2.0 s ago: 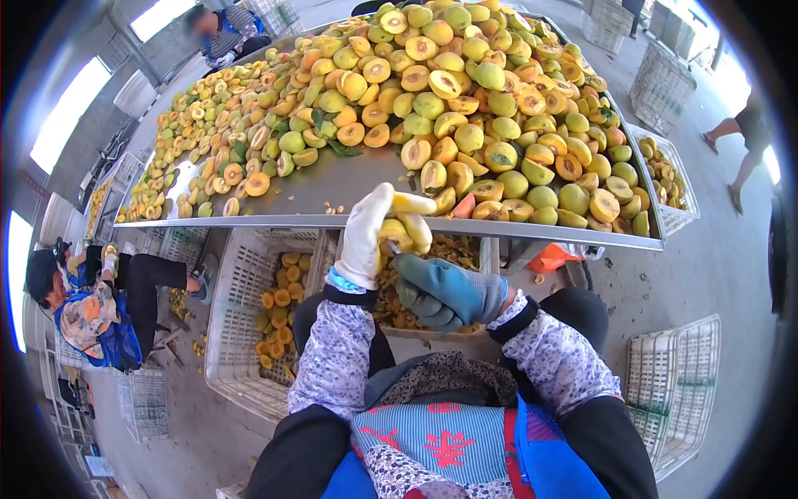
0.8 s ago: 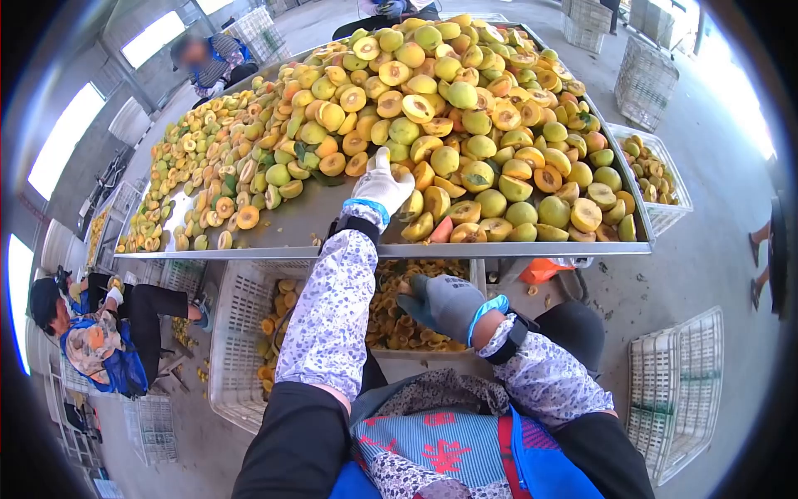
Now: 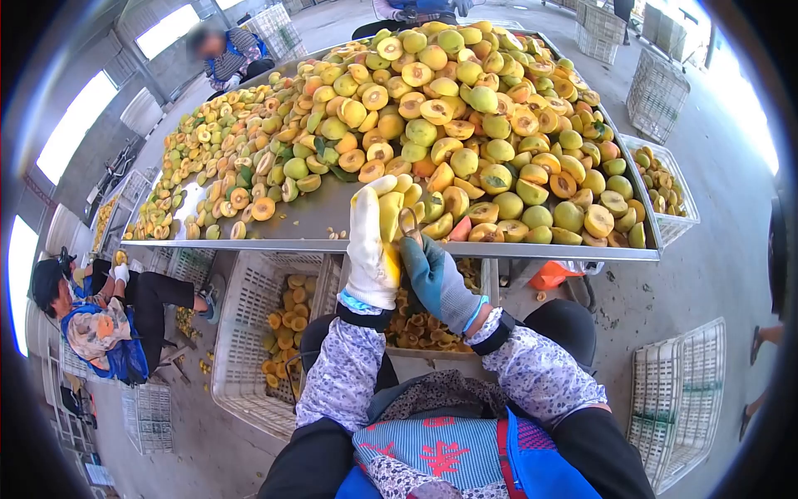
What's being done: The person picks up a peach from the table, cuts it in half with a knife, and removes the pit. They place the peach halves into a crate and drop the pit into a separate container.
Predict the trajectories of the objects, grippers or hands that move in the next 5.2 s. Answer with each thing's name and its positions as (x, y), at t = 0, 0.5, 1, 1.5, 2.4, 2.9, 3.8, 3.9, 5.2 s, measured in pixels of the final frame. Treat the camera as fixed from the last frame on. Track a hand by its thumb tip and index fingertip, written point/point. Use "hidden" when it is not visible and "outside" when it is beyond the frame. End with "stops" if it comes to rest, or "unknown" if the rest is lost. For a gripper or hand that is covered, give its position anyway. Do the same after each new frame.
small metal pitting knife: (409, 225) (387, 243) (392, 252) (386, 259) (413, 275) (410, 264) (404, 241) (399, 244) (390, 264)
yellow peach half: (390, 215) (374, 232) (381, 241) (387, 247) (307, 252) hidden hidden hidden hidden
yellow peach half: (431, 207) (431, 207) (431, 207) (431, 207) (431, 207) (433, 200) (389, 230) (384, 234) (390, 254)
peach pit: hidden hidden hidden hidden (407, 270) (432, 275) hidden hidden hidden
left hand: (359, 195)/(386, 180) (335, 208)/(385, 201) (345, 209)/(396, 214) (376, 203)/(410, 217) (283, 212)/(313, 206) (452, 202)/(431, 179) (357, 203)/(392, 195) (355, 204)/(386, 199) (385, 212)/(417, 234)
right hand: (403, 243)/(400, 249) (382, 257)/(394, 264) (387, 265)/(391, 279) (390, 267)/(396, 310) (415, 287)/(425, 292) (433, 286)/(442, 284) (399, 256)/(408, 260) (395, 262)/(406, 268) (393, 271)/(407, 317)

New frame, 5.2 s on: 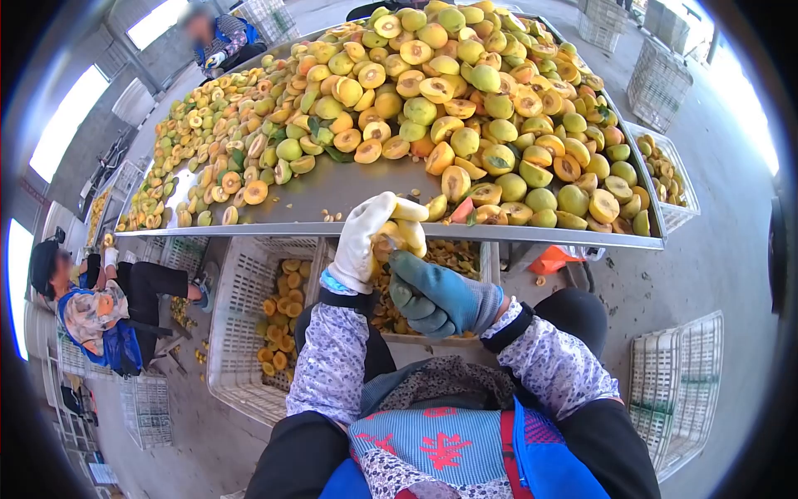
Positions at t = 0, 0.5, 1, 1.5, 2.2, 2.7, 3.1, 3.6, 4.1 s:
small metal pitting knife: (389, 247) (397, 278) (415, 251) (434, 223) (397, 234) (391, 246) (384, 246) (392, 274) hidden
yellow peach half: (389, 237) (333, 227) hidden hidden hidden hidden hidden hidden hidden
yellow-green peach half: (435, 207) (435, 207) (436, 200) (406, 205) (391, 221) (392, 228) (391, 234) (351, 230) hidden
left hand: (384, 191)/(418, 215) (300, 194)/(330, 178) (451, 207)/(434, 181) (384, 173)/(421, 173) (350, 191)/(396, 184) (355, 185)/(405, 200) (372, 184)/(413, 223) (318, 193)/(350, 196) (442, 183)/(454, 152)
right hand: (393, 254)/(408, 304) (395, 289)/(412, 302) (427, 281)/(440, 279) (426, 232)/(424, 240) (393, 250)/(395, 256) (394, 255)/(400, 300) (396, 254)/(404, 300) (391, 284)/(409, 313) (438, 265)/(449, 264)

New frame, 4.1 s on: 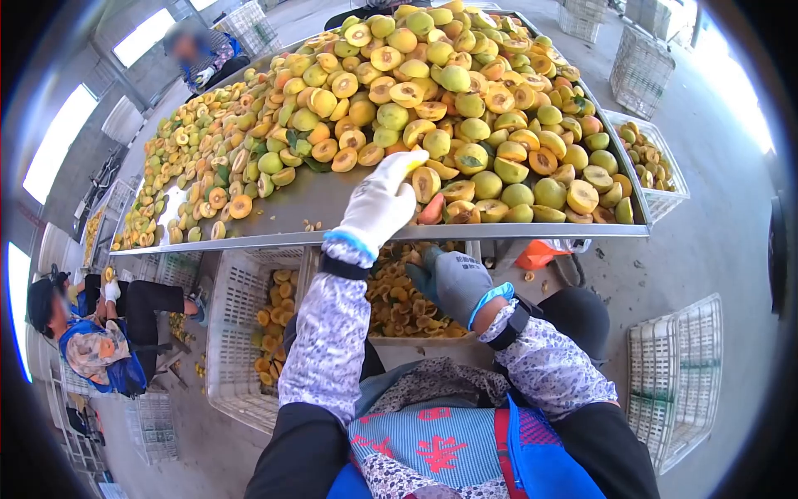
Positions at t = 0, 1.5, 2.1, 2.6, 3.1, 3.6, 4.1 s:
small metal pitting knife: hidden (366, 234) (357, 247) (360, 256) (358, 260) (362, 255) (367, 273)
yellow peach half: (425, 183) (355, 226) (346, 237) (354, 243) (362, 246) (363, 242) (342, 241)
left hand: (411, 186)/(421, 154) (317, 204)/(353, 192) (308, 207)/(348, 203) (317, 206)/(357, 201) (337, 199)/(381, 211) (322, 207)/(375, 205) (303, 203)/(340, 192)
right hand: (413, 267)/(425, 265) (365, 251)/(372, 255) (352, 263)/(354, 272) (359, 265)/(371, 296) (365, 264)/(380, 304) (369, 262)/(380, 308) (372, 282)/(387, 308)

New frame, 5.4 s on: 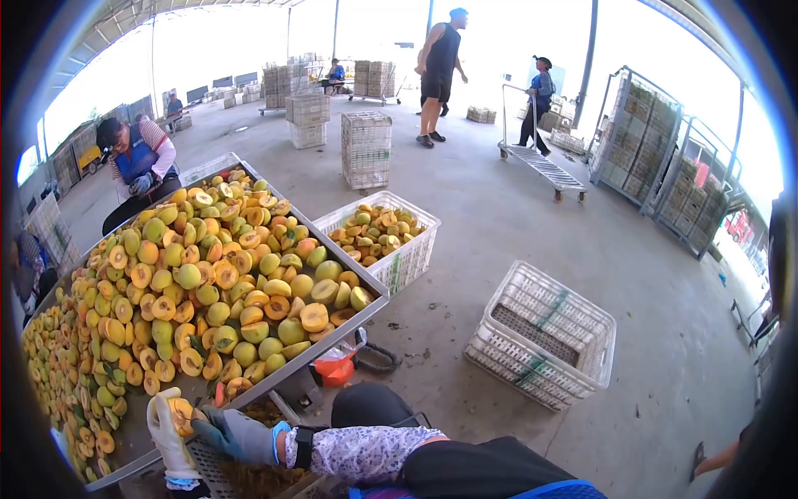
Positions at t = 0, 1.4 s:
small metal pitting knife: (196, 414) (190, 430)
left hand: (162, 397)/(172, 395) (151, 413)/(173, 402)
right hand: (199, 425)/(206, 423) (191, 438)/(209, 459)

